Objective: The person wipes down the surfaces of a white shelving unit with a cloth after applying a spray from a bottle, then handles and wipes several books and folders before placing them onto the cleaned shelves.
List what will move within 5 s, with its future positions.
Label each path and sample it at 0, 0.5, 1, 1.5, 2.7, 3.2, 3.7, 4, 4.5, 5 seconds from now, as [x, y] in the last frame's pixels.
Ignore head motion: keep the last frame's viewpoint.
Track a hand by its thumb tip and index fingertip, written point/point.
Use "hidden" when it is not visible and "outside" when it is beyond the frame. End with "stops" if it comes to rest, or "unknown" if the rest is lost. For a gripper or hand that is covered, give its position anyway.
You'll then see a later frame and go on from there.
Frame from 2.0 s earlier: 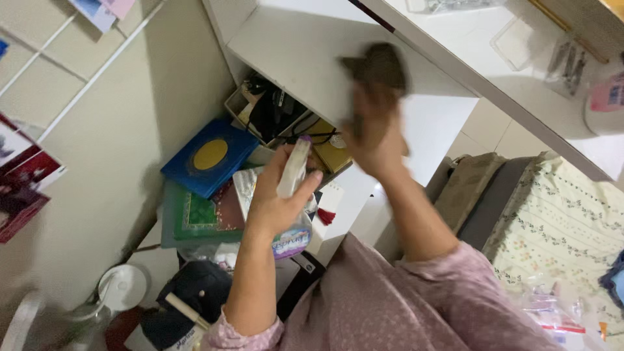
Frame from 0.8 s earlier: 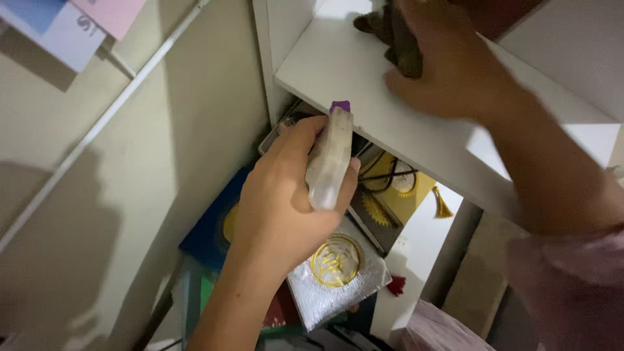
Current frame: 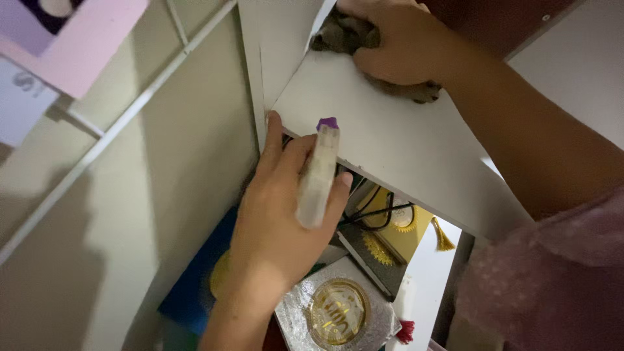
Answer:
clear spray bottle with purple nozzle: [318, 177] [314, 192] [354, 183] [367, 188] [360, 273] [431, 296] [539, 340] outside outside outside
dark brown cleaning cloth: [359, 44] [308, 130] [321, 68] [373, 65] [305, 123] [487, 241] outside outside [549, 216] [336, 132]
left hand: [344, 179]/[320, 141] [341, 197]/[330, 156] [372, 190]/[354, 158] [386, 197]/[368, 159] [382, 279]/[317, 202] [458, 307]/[396, 205] outside/[493, 239] outside/[537, 278] outside/[530, 285] outside/[415, 327]
right hand: [364, 59]/[343, 3] [331, 151]/[271, 124] [342, 80]/[309, 49] [384, 66]/[365, 44] [333, 140]/[295, 95] [491, 267]/[468, 270] outside outside [551, 271]/[578, 206] [343, 155]/[341, 111]

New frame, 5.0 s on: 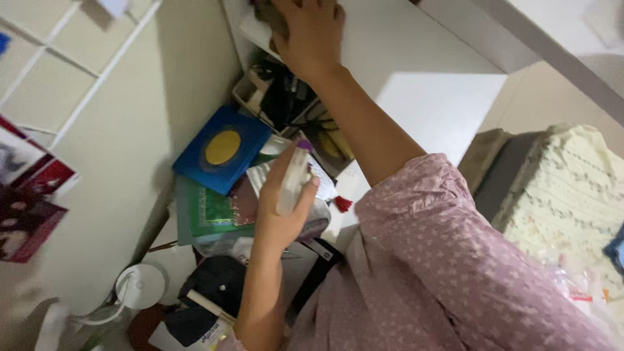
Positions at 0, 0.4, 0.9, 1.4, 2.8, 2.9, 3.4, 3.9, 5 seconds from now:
clear spray bottle with purple nozzle: [293, 181] [380, 186] [455, 219] [462, 248] [288, 235] [265, 229] [194, 197] [165, 207] [158, 193]
dark brown cleaning cloth: [271, 14] [436, 48] [478, 188] [462, 136] [301, 72] [258, 47] outside outside outside
left hand: [314, 179]/[297, 144] [400, 187]/[390, 143] [474, 216]/[453, 177] [478, 240]/[455, 214] [307, 229]/[288, 204] [286, 224]/[264, 195] [220, 187]/[199, 153] [190, 194]/[167, 158] [183, 182]/[170, 153]
right hand: [277, 37]/outside [436, 78]/[444, 43] [474, 208]/[472, 194] [477, 173]/[469, 151] [328, 102]/[306, 71] [291, 65]/[271, 24] outside outside outside

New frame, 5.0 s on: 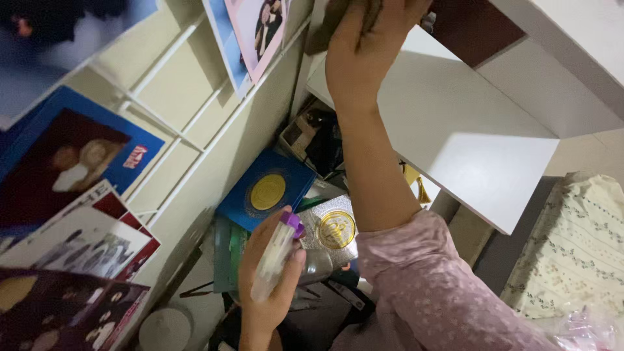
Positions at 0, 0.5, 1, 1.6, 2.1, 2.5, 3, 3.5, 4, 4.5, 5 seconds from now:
clear spray bottle with purple nozzle: [275, 258] [271, 269] [279, 297] [376, 323] [587, 347] [584, 324] [560, 298] outside outside outside outside
dark brown cleaning cloth: [341, 18] [354, 31] [384, 46] [308, 157] [448, 195] [555, 222] [510, 232] outside [571, 194] [520, 142] [534, 197]
left hand: [299, 249]/[286, 217] [294, 255]/[282, 219] [294, 267]/[277, 232] [356, 282]/[341, 243] [529, 304]/[531, 284] [559, 296]/[545, 267] [537, 280]/[522, 251] outside outside [595, 257]/[572, 238] [590, 316]/[555, 295]
right hand: [367, 10]/outside [348, 48]/[373, 9] [394, 35]/[409, 0] [336, 170]/[320, 132] [506, 230]/[502, 203] [611, 244]/[600, 219] [526, 256]/[549, 231] outside [594, 205]/outside [540, 172]/[530, 149] [559, 227]/[564, 235]

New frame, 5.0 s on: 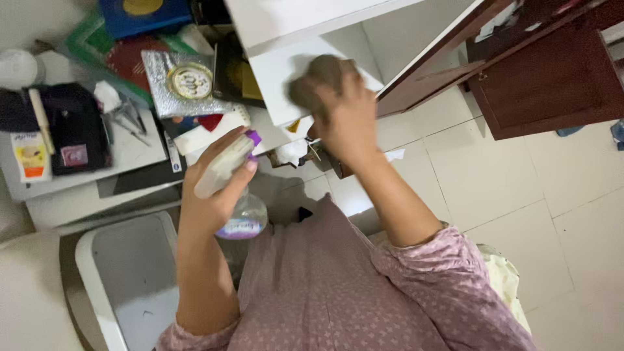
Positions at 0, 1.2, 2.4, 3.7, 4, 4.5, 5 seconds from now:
clear spray bottle with purple nozzle: [228, 171] [247, 132] [382, 317] outside stops
dark brown cleaning cloth: [318, 84] [275, 143] outside outside stops
clear plastic pouch with red stripe: outside outside outside [375, 339] outside [308, 280] [285, 283]
left hand: [252, 164]/[242, 134] [269, 144]/[268, 108] [386, 302]/[392, 278] [360, 340]/[386, 331] [362, 326]/[394, 325] [292, 280]/[319, 254] [270, 288]/[284, 256]
right hand: [315, 116]/[291, 92] [270, 142]/[288, 122] outside outside outside [315, 311]/[327, 292] [288, 319]/[312, 267]

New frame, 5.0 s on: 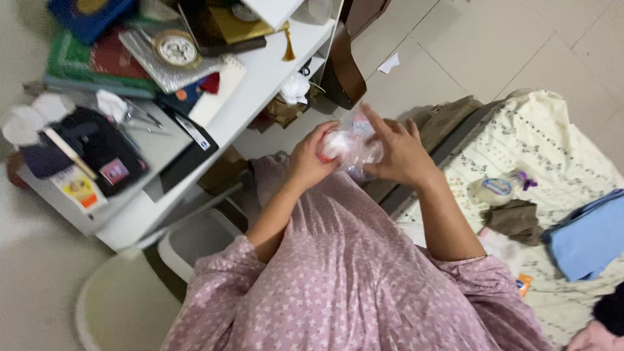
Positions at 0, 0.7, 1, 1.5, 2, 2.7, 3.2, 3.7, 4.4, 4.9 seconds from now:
clear plastic pouch with red stripe: [351, 146] [376, 155] [469, 213] [492, 229] [491, 258] [500, 238] [490, 271] [490, 271] hidden hidden
small white wipe: [111, 105] [111, 105] [111, 105] [111, 105] [111, 105] [111, 105] [111, 105] [111, 105] [114, 91] [97, 82]
left hand: [342, 161]/[336, 125] [366, 153]/[360, 127] [449, 189]/[462, 164] [460, 258]/[500, 245] [444, 198]/[456, 171] [475, 253]/[524, 244] [453, 219]/[495, 197] [248, 99]/[215, 56] [100, 89]/[66, 68] [58, 81]/[35, 84]
right hand: [369, 167]/[363, 114] [384, 158]/[382, 129] [480, 216]/[497, 201] [514, 249]/[552, 250] [508, 243]/[523, 230] [495, 257]/[525, 264] [469, 211]/[517, 205] [277, 115]/[269, 69] [115, 93]/[109, 76] [124, 94]/[117, 87]

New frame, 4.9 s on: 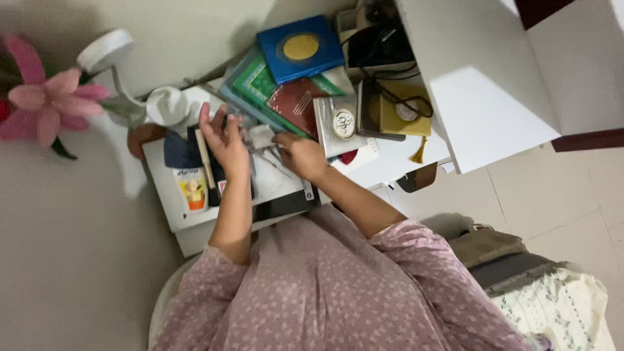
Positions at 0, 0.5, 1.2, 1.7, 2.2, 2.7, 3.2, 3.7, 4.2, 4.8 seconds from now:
small white wipe: [260, 137] [266, 142] [336, 100] [311, 102] [343, 84] [401, 69] [356, 135] [351, 108] [372, 41] [326, 101]
silver book with gold emblem: [340, 125] [340, 125] [321, 129] [343, 146] [334, 147] [364, 173] [405, 175] [425, 139] [380, 114] [344, 22]
left hand: [232, 124]/[208, 112] [263, 139]/[249, 126] [310, 162]/[310, 155] [323, 187]/[325, 170] [313, 194]/[314, 160] [324, 202]/[331, 181] [351, 160]/[381, 132] [398, 169]/[395, 130] [369, 131]/[373, 102] [322, 46]/[326, 27]
right hand: [277, 158]/[273, 147] [286, 150]/[281, 143] [361, 128]/[363, 99] [346, 155]/[358, 107] [369, 173]/[374, 140] [411, 165]/[429, 130] [403, 236]/[415, 219] [403, 219]/[419, 163] [376, 113]/[394, 68] [348, 144]/[353, 69]

